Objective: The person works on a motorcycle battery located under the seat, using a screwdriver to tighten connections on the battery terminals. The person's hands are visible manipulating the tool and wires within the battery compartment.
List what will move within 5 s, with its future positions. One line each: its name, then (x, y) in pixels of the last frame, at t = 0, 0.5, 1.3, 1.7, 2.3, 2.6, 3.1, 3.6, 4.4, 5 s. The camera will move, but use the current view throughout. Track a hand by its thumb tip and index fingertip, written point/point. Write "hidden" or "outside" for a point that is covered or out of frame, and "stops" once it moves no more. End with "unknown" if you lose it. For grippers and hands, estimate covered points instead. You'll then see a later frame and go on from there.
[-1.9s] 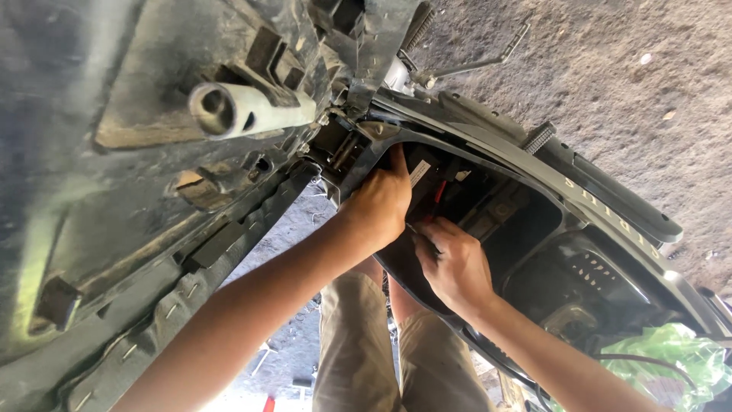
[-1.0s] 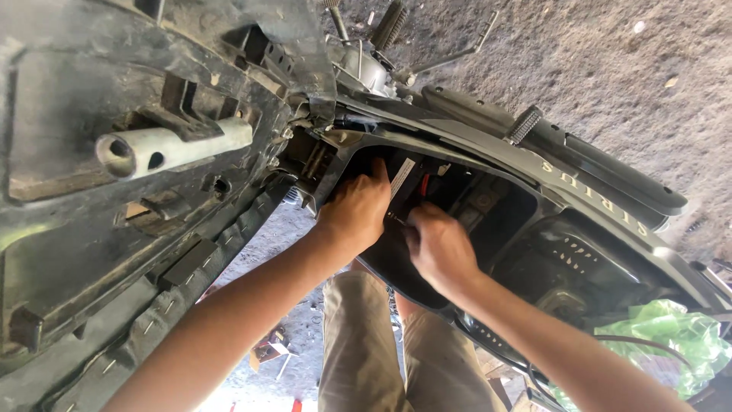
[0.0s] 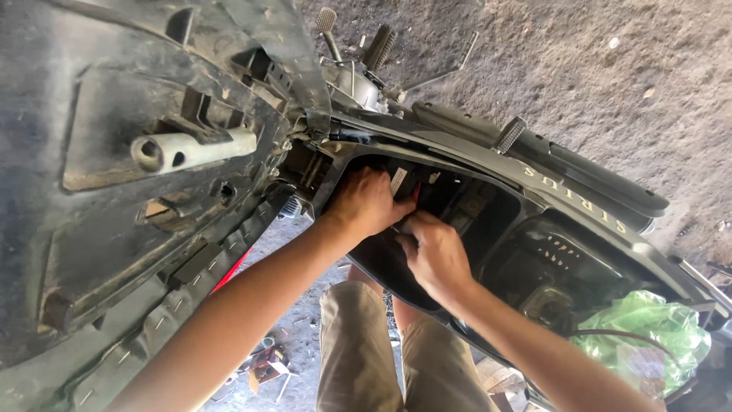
left hand: (413, 204)/(381, 187) (410, 206)/(376, 188) (408, 201)/(377, 187) (409, 203)/(378, 185) (370, 226)/(387, 179) (395, 214)/(405, 183) (429, 217)/(433, 183) (376, 229)/(369, 180) (381, 223)/(380, 192) (369, 222)/(373, 184)
right hand: (399, 239)/(402, 233) (399, 244)/(399, 234) (392, 239)/(404, 236) (388, 238)/(393, 226) (383, 246)/(384, 237) (347, 243)/(350, 233) (353, 241)/(354, 233) (398, 243)/(390, 234) (402, 243)/(397, 237) (404, 243)/(399, 237)

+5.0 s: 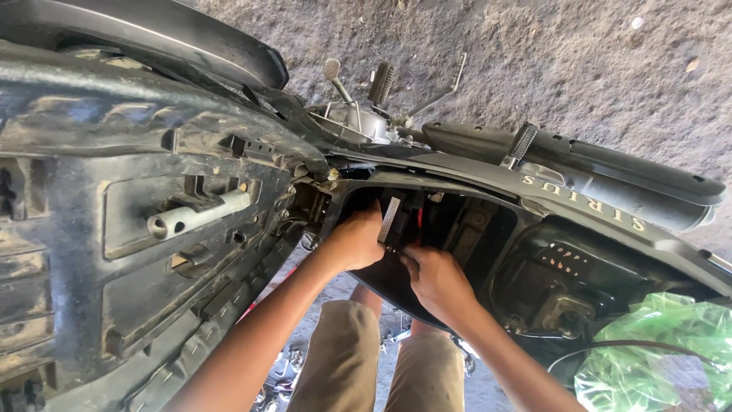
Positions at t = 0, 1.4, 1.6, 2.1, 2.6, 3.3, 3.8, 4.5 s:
left hand: (373, 244)/(374, 209) (367, 239)/(369, 190) (369, 240)/(373, 192) (370, 243)/(371, 187) (371, 242)/(370, 189) (370, 237)/(370, 184) (389, 233)/(367, 183) (400, 228)/(377, 205)
right hand: (405, 260)/(401, 255) (404, 272)/(399, 262) (395, 263)/(398, 270) (409, 269)/(408, 268) (394, 261)/(393, 258) (398, 269)/(400, 264) (398, 241)/(392, 260) (399, 255)/(395, 260)

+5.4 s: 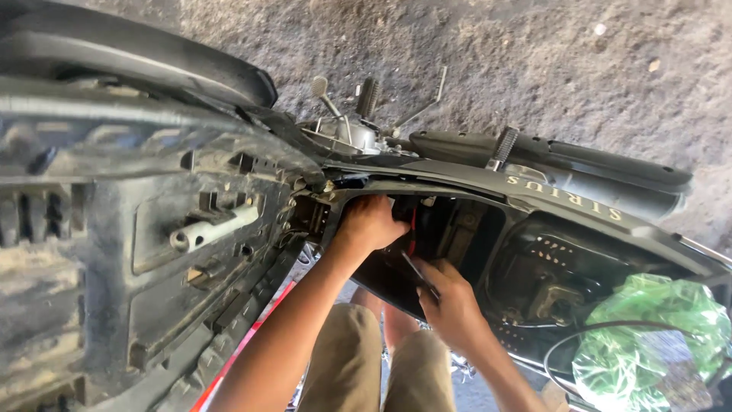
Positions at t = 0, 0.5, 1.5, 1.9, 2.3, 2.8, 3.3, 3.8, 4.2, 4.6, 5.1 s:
screwdriver with black handle: (423, 280) (416, 273) (417, 267) (404, 270) (415, 260) (417, 263) (406, 266) (413, 263) (410, 255) (410, 259) (400, 260)
left hand: (404, 223)/(384, 196) (411, 221)/(389, 197) (420, 207)/(395, 195) stops
right hand: (421, 291)/(415, 260) (414, 276)/(409, 262) (412, 256)/(414, 260) (401, 278)/(403, 267) (410, 257)/(411, 253) (406, 257)/(407, 255) (410, 276)/(401, 263) (409, 267)/(404, 267) (409, 256)/(401, 248) (402, 262)/(396, 253) (392, 267)/(399, 250)

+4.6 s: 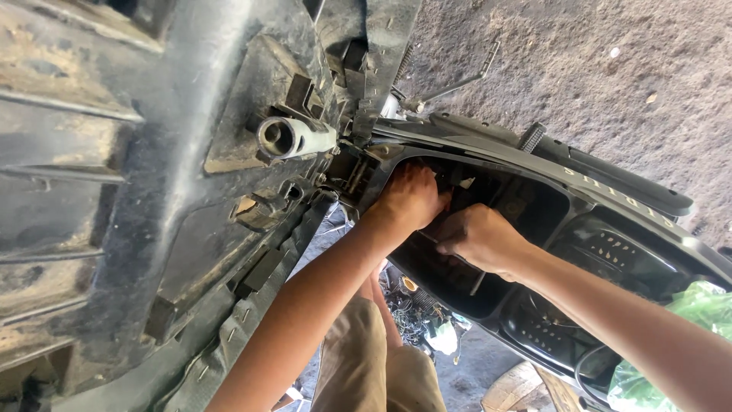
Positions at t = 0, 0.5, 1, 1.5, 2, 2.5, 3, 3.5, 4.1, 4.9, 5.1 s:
screwdriver with black handle: (451, 251) (440, 250) (439, 259) (443, 258) (441, 258) (447, 258) (447, 253) (446, 254) (437, 252) (450, 279) (456, 278)
left hand: (449, 195)/(428, 181) (446, 196)/(426, 182) (447, 197)/(426, 182) (448, 194)/(426, 179) (447, 193)/(426, 178) (447, 192)/(427, 181) (448, 191)/(425, 177) (453, 287)/(455, 281) (454, 282)/(449, 284) (423, 205)/(415, 182) (427, 203)/(425, 182)
right hand: (442, 252)/(433, 243) (430, 256)/(438, 239) (426, 253)/(428, 249) (423, 249)/(419, 250) (423, 243)/(422, 250) (420, 242)/(416, 244) (423, 236)/(421, 235) (419, 236)/(417, 231) (464, 245)/(463, 223) (457, 293)/(455, 281) (456, 278)/(456, 271)

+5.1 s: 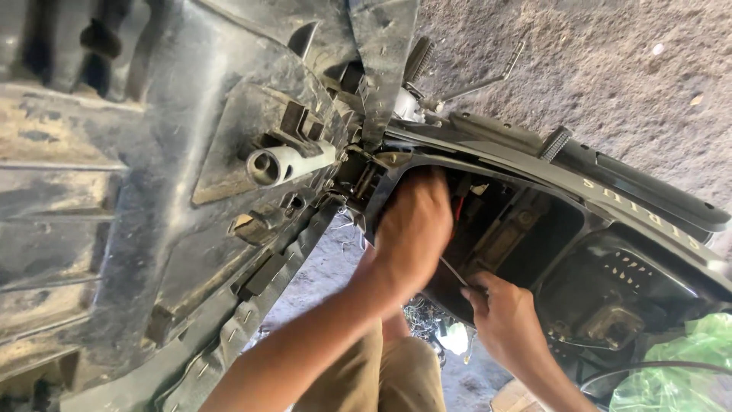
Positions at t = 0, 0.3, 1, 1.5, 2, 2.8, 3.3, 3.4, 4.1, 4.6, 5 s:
screwdriver with black handle: (468, 287) (458, 275) (464, 281) (465, 278) (465, 279) (465, 278) (469, 277) (467, 277) (458, 272) (480, 281) (480, 272)
left hand: (442, 212)/(442, 191) (457, 285)/(471, 264) (460, 282)/(458, 284) (462, 287)/(458, 292) (465, 285)/(460, 289) (465, 282)/(462, 285) (466, 280)/(464, 284) (466, 278)/(464, 281) (453, 281)/(453, 280) (506, 333)/(498, 312) (513, 313)/(511, 288)
right hand: (467, 288)/(468, 280) (476, 287)/(478, 270) (475, 276)/(473, 273) (487, 324)/(488, 292) (483, 307)/(484, 289) (491, 309)/(486, 284) (494, 321)/(485, 300) (485, 325)/(488, 285) (473, 292)/(478, 292) (475, 282)/(480, 277) (465, 258)/(460, 257)

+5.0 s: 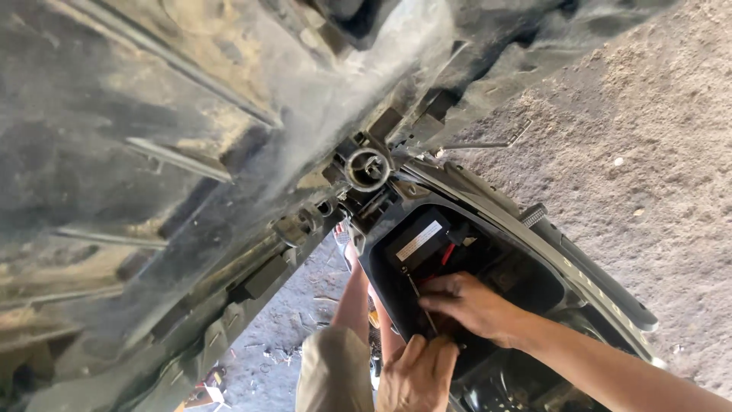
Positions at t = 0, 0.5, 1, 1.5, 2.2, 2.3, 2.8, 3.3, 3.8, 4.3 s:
left hand: (449, 368)/(455, 345) (454, 354)/(449, 342) (459, 360)/(451, 348) (458, 369)/(443, 356) (446, 344)/(437, 347) (445, 347)/(437, 348) (440, 352)/(429, 348) (458, 356)/(438, 355) (440, 347)/(433, 332) (431, 348)/(425, 344)
right hand: (421, 303)/(414, 300) (420, 304)/(421, 300) (418, 297)/(414, 296) (415, 290)/(409, 291) (411, 285)/(402, 287) (411, 284)/(403, 285) (411, 285)/(403, 287) (416, 286)/(408, 288) (443, 396)/(445, 350) (441, 369)/(440, 340)

